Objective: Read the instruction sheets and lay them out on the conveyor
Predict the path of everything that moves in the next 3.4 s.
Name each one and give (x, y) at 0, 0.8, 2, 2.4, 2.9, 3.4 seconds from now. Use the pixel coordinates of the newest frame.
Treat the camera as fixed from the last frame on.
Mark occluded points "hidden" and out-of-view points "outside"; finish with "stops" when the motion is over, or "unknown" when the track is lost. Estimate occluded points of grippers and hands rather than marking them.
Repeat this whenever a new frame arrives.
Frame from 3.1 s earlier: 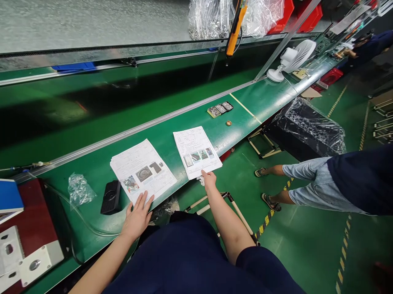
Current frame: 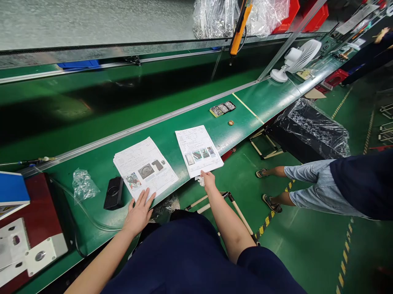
stack of instruction sheets with a row of small greenish photos: hidden (199, 149) hidden (210, 136) (204, 140) (204, 140)
small crumpled white tissue: hidden (202, 179) hidden (209, 165) (187, 183) (183, 182)

